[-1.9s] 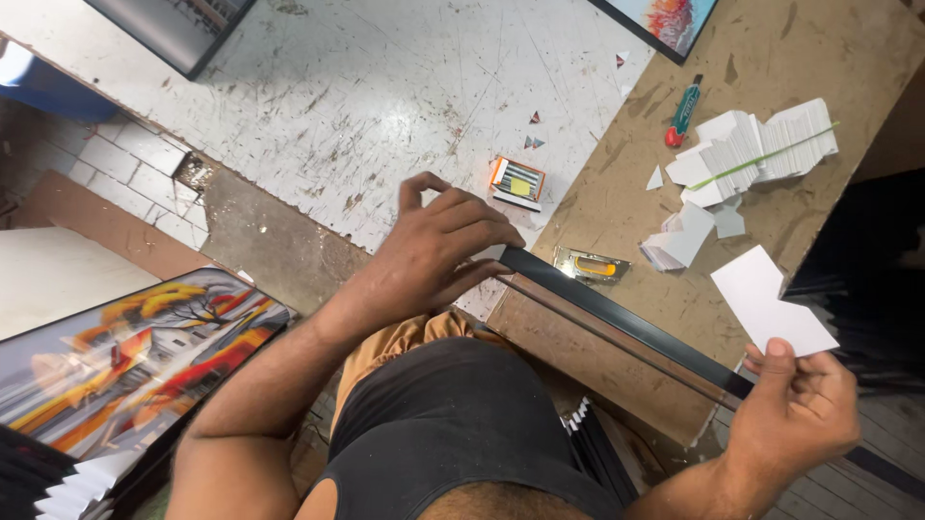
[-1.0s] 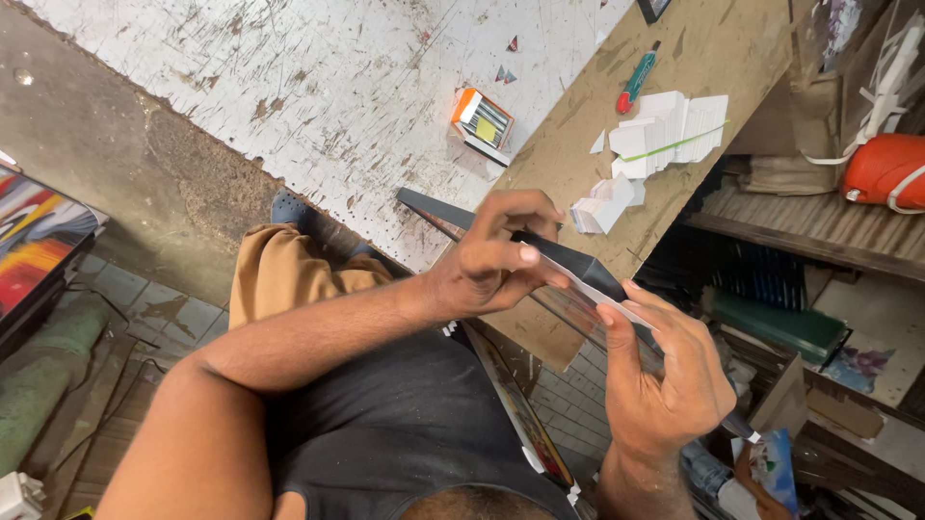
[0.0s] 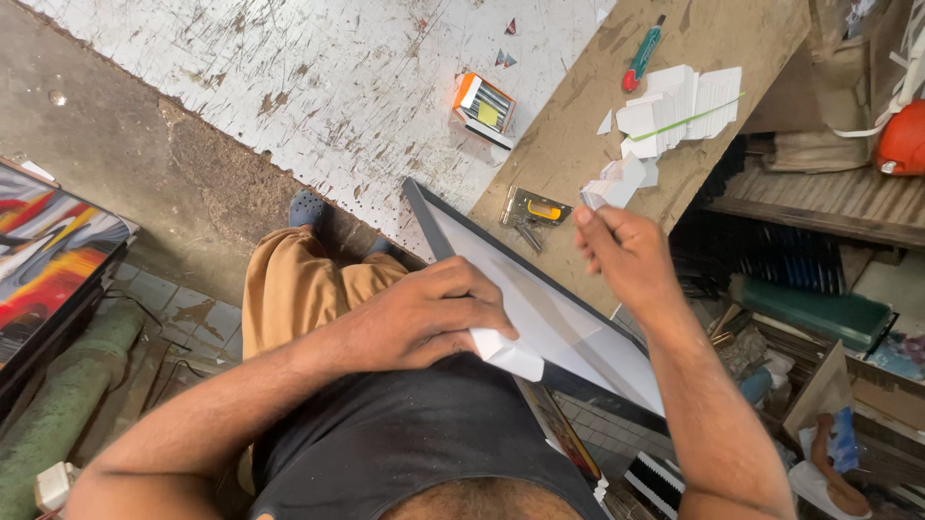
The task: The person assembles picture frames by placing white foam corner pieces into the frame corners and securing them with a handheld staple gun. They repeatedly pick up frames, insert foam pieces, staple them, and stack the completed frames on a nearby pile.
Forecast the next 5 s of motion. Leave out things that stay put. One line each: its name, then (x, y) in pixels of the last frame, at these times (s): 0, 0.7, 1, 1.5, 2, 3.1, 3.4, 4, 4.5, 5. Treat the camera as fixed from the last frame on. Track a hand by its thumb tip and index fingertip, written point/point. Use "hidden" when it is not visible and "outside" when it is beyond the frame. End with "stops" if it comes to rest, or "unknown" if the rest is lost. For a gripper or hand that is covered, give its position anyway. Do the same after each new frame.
black-framed calligraphy picture: (542, 318) (525, 340) (518, 323) (518, 327) (552, 361) outside (783, 280) (499, 209) (735, 298) (767, 299)
metal staple gun with yellow trim: (536, 211) (520, 238) (513, 362) (515, 360) (548, 218) hidden hidden (541, 204) stops
white corner piece: (506, 354) (450, 386) (451, 384) (452, 389) (460, 383) hidden hidden hidden hidden hidden
white corner piece: hidden hidden hidden hidden hidden hidden hidden (635, 193) (628, 182) (705, 247)
left hand: (480, 356)/(508, 331) (424, 386)/(454, 365) (431, 383)/(456, 361) (433, 390)/(456, 363) (444, 370)/(462, 353) outside/(855, 110) (789, 232)/(774, 167) (553, 232)/(578, 209) (709, 394)/(733, 372) (721, 366)/(741, 351)
right hand: (573, 223)/(575, 252) (523, 247)/(522, 246) (523, 354)/(533, 375) (525, 343)/(533, 371) (543, 238)/(564, 218) outside (612, 297)/(615, 286) (572, 293)/(568, 289) (614, 205)/(618, 202) (705, 269)/(702, 263)

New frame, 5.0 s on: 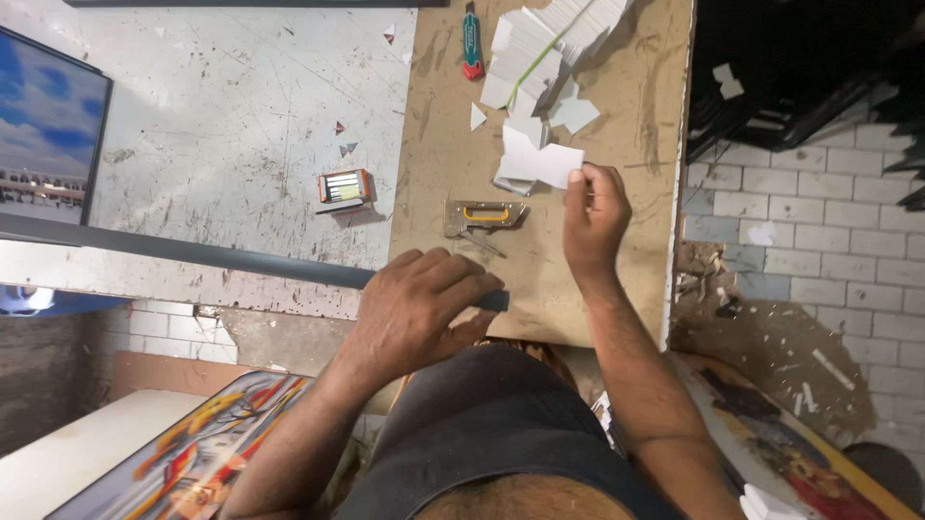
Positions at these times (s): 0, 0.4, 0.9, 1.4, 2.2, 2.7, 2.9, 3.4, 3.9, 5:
black-framed calligraphy picture: (246, 267) (287, 282) (310, 296) (292, 298) (258, 285) (248, 314) (271, 314) (288, 313) (266, 329) (124, 330)
metal staple gun with yellow trim: (486, 218) (486, 218) (486, 218) (486, 218) (486, 218) (451, 231) (457, 272) (521, 347) (465, 293) (447, 245)
white corner piece: (541, 159) (524, 278) (527, 294) (509, 313) (498, 355) (486, 375) (484, 378) (485, 384) (480, 380) (445, 357)
left hand: (489, 317)/(493, 284) (499, 312)/(497, 258) (508, 309)/(502, 289) (500, 333)/(498, 316) (480, 368)/(494, 341) (477, 382)/(482, 359) (479, 388)/(480, 364) (476, 391)/(481, 367) (476, 389)/(475, 369) (439, 370)/(433, 333)
right hand: (570, 179)/(568, 173) (542, 307)/(554, 294) (529, 308)/(543, 291) (523, 318)/(521, 306) (472, 254)/(473, 221) (463, 257)/(463, 235) (465, 280)/(463, 277) (543, 347)/(526, 328) (467, 308)/(487, 288) (496, 162)/(494, 157)

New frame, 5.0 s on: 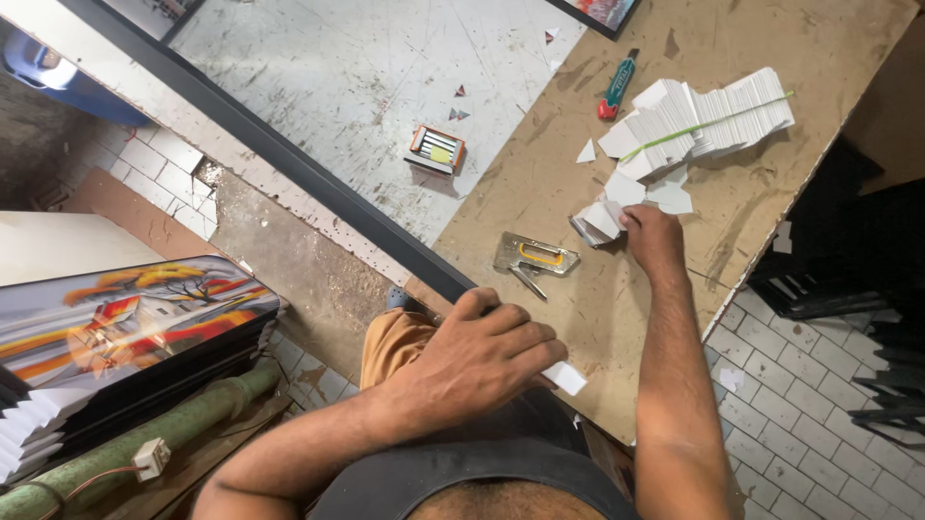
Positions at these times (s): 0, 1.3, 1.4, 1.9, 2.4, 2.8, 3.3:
black-framed calligraphy picture: (296, 181) (372, 252) (344, 245) (268, 198) (265, 197) (268, 217) (285, 225)
white corner piece: (564, 377) hidden hidden (228, 183) (237, 181) (245, 181) (259, 175)
white corner piece: (622, 199) (518, 238) (475, 223) (268, 198) (271, 181) (271, 213) (253, 268)
left hand: (538, 382)/(558, 349) (258, 185)/(256, 153) (257, 186)/(261, 156) (272, 235)/(249, 163) (262, 215)/(242, 180) (254, 230)/(245, 191) (245, 278)/(258, 253)
right hand: (625, 217)/(624, 212) (533, 267)/(544, 272) (481, 245)/(492, 254) (277, 212)/(270, 195) (279, 208)/(273, 188) (288, 209)/(302, 209) (409, 210)/(422, 239)

